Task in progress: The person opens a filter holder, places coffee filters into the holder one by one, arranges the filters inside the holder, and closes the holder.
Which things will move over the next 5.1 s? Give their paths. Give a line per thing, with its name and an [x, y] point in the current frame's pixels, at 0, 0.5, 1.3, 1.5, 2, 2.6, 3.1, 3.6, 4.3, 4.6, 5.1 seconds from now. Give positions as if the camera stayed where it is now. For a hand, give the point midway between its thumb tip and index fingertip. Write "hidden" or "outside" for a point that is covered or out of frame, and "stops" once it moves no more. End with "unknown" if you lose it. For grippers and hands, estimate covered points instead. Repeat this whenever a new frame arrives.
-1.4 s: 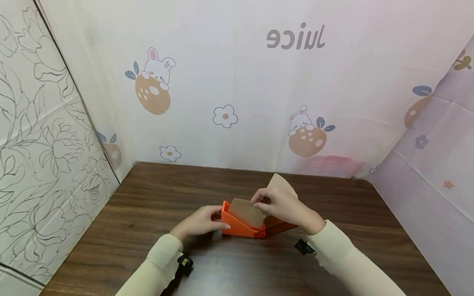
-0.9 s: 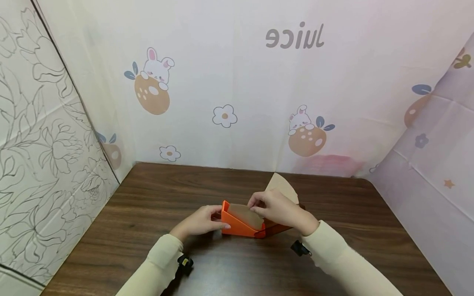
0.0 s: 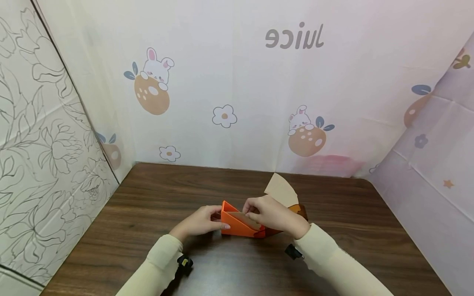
right hand: [252, 217] [251, 217] [250, 215] [251, 214] [260, 206] [274, 189] [284, 181] [294, 178] [300, 187] [301, 192] [301, 198]

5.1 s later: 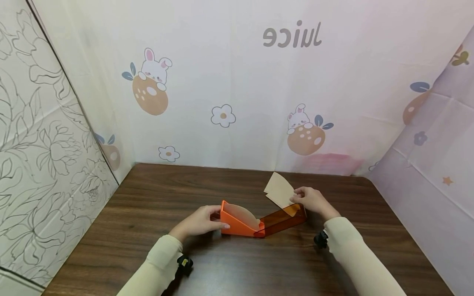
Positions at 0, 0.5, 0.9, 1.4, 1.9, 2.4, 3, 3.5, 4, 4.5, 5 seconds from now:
right hand: [301, 196] [300, 199] [300, 201] [299, 202] [301, 198] [303, 196] [304, 193] [304, 191] [304, 188] [303, 185] [300, 182]

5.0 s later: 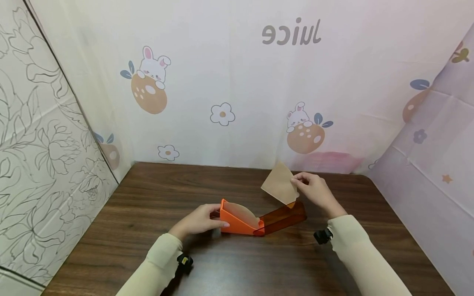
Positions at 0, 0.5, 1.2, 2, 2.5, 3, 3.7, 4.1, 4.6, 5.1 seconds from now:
brown paper coffee filter: [281, 185] [277, 183] [272, 183] [263, 186] [256, 190] [249, 197] [247, 204] [246, 209] [244, 213] [243, 213]
right hand: [299, 181] [297, 179] [292, 179] [283, 183] [276, 188] [267, 194] [263, 201] [261, 206] [259, 210] [257, 213]

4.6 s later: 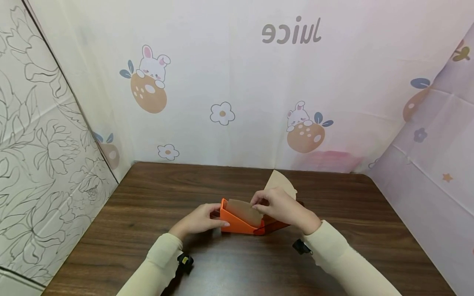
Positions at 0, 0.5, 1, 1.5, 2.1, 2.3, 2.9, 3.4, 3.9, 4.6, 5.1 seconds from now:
right hand: [259, 209] [257, 212] [256, 216] [255, 216] [254, 216] [255, 215] [257, 213] [261, 209] [268, 201] [281, 187] [290, 183]

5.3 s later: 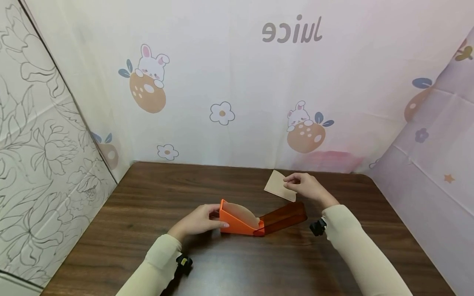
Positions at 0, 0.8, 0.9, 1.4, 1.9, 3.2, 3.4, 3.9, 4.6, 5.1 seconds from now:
brown paper coffee filter: [279, 186] [279, 186] [278, 186] [279, 186] [279, 186] [278, 186] [279, 186] [279, 188] [279, 192] [278, 196]
right hand: [292, 183] [294, 182] [294, 182] [294, 180] [293, 183] [292, 188] [293, 188] [296, 184] [295, 189] [294, 193]

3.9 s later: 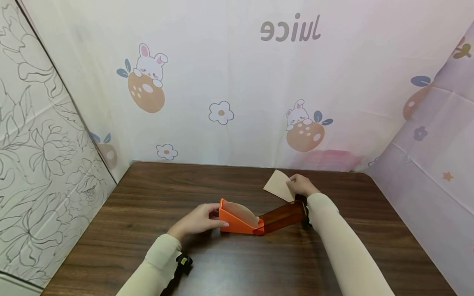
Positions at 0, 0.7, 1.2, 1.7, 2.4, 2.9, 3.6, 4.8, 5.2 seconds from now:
brown paper coffee filter: [278, 187] [278, 191] [277, 195] [276, 195] [276, 193] [275, 191] [272, 189] [270, 185] [268, 184]
right hand: [296, 183] [294, 187] [294, 192] [293, 193] [293, 190] [292, 188] [290, 187] [288, 182] [287, 181]

